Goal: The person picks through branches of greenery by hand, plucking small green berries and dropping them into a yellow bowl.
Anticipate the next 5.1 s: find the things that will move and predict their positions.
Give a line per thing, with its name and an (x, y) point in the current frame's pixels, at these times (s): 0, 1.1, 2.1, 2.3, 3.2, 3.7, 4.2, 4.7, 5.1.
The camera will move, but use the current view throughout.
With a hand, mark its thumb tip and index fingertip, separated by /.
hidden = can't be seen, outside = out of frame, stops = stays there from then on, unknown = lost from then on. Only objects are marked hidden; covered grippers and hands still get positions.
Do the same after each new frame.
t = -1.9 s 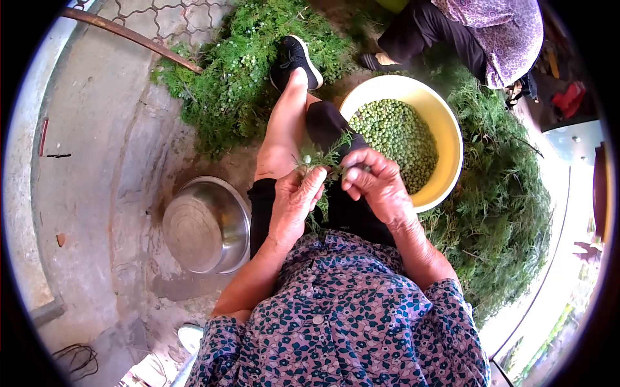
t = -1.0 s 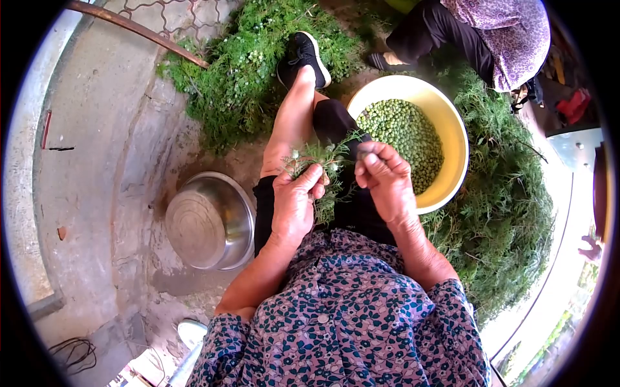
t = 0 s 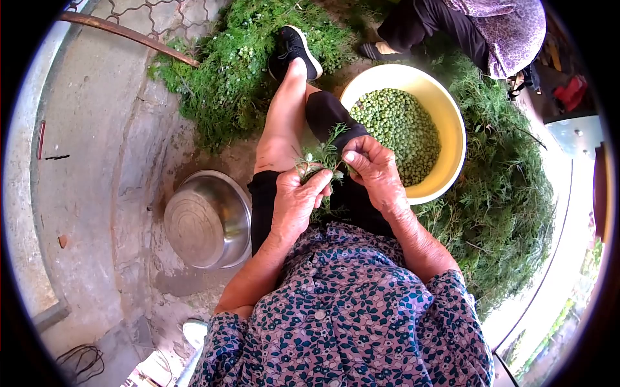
small green cypress sprig: (323, 166) (319, 169) (329, 172) (332, 171) (323, 172) (299, 167) (308, 161) (290, 158) (293, 173)
left hand: (327, 170)/(328, 171) (307, 164)/(306, 170) (332, 180)/(333, 184) (335, 179)/(336, 183) (307, 169)/(314, 173) (273, 162)/(288, 167) (293, 171)/(294, 174) (282, 154)/(281, 152) (276, 158)/(278, 151)
right hand: (346, 153)/(345, 154) (346, 160)/(339, 153) (395, 141)/(392, 134) (420, 138)/(417, 129) (394, 132)/(392, 123) (313, 165)/(309, 171) (316, 162)/(310, 158) (306, 180)/(306, 177) (316, 164)/(315, 158)

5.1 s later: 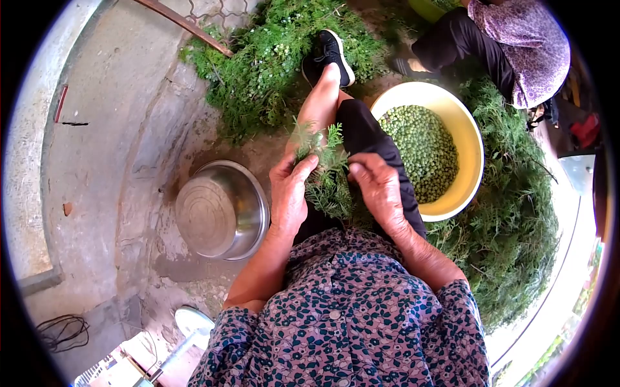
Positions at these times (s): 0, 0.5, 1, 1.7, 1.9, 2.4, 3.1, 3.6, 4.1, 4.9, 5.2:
small green cypress sprig: (327, 174) (336, 184) (339, 184) (339, 187) (337, 187) (344, 183) (346, 185) (313, 155) (317, 156) hidden hidden
left hand: (314, 157)/(316, 150) (331, 167)/(333, 164) (327, 166)/(332, 161) (330, 164)/(334, 163) (315, 154)/(320, 164) (339, 162)/(338, 165) (337, 164)/(339, 155) (269, 125)/(271, 126) (267, 123)/(267, 123) (331, 152)/(336, 153) (277, 132)/(281, 130)
right hand: (350, 168)/(350, 163) (345, 155)/(344, 146) (374, 134)/(371, 131) (364, 153)/(357, 146) (357, 162)/(353, 153) (347, 173)/(345, 161) (379, 156)/(379, 146) (429, 150)/(431, 140) (367, 180)/(363, 178) (448, 155)/(446, 147) (380, 145)/(378, 135)

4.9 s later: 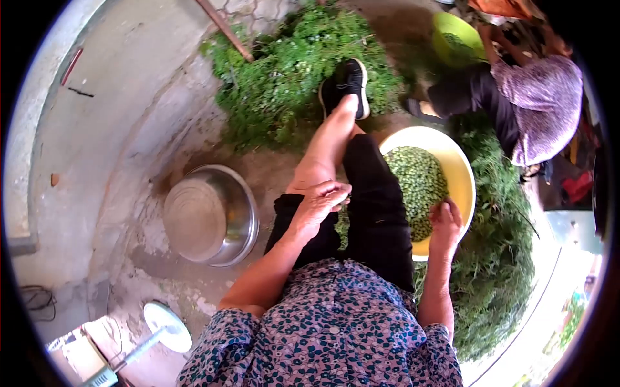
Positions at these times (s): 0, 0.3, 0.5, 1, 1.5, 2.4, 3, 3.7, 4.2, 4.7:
bushy cypress branch with berries: hidden hidden hidden (230, 58) (233, 56) (244, 63) (273, 107) (278, 117) (275, 103) (290, 91)
left hand: (344, 188)/(347, 189) (292, 155)/(296, 154) (282, 134)/(284, 134) (276, 106)/(271, 104) (237, 84)/(230, 91) (248, 96)/(251, 101) (291, 163)/(288, 162) (286, 143)/(283, 149) (267, 125)/(266, 127) (276, 121)/(272, 115)
right hand: (447, 206)/(446, 198) (389, 188)/(389, 179) (388, 177)/(388, 170) (388, 169)/(386, 161) (390, 153)/(388, 150) (391, 156)/(389, 152) (388, 166)/(387, 162) (388, 165)/(386, 160) (388, 166)/(387, 159) (372, 168)/(369, 162)

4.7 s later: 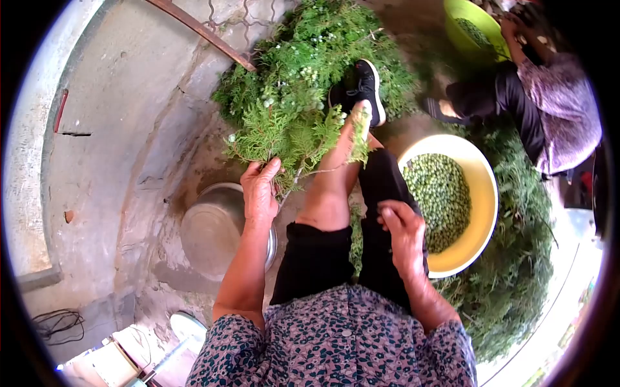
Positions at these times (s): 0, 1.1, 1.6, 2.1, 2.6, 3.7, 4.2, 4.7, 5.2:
bushy cypress branch with berries: (289, 135) (361, 307) (370, 314) (380, 324) (374, 325) (329, 280) (330, 299) (341, 309) (344, 315)
left hand: (279, 160)/(274, 152) (326, 275)/(317, 263) (371, 279)/(370, 276) (379, 288)/(376, 283) (379, 294)/(378, 287) (279, 223)/(269, 216) (297, 236)/(296, 228) (325, 260)/(324, 255) (329, 269)/(331, 266)
right hand: (388, 212)/(385, 205) (360, 294)/(361, 286) (369, 301)/(365, 295) (387, 291)/(390, 281) (395, 286)/(388, 280) (348, 306)/(345, 301) (358, 277)/(355, 271) (341, 261)/(338, 252) (355, 257)/(350, 245)

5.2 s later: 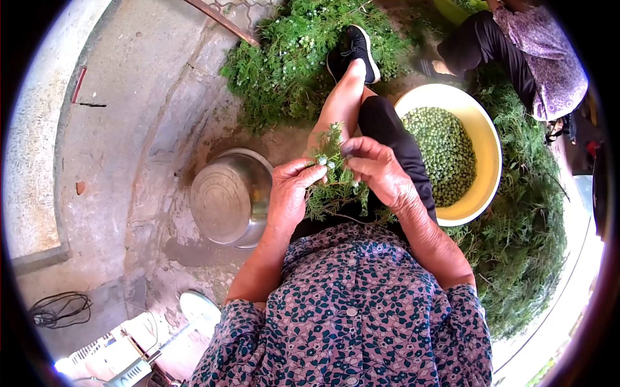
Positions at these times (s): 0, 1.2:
left hand: (324, 169)/(327, 168) (319, 157)/(323, 152)
right hand: (349, 157)/(344, 149) (364, 154)/(360, 147)

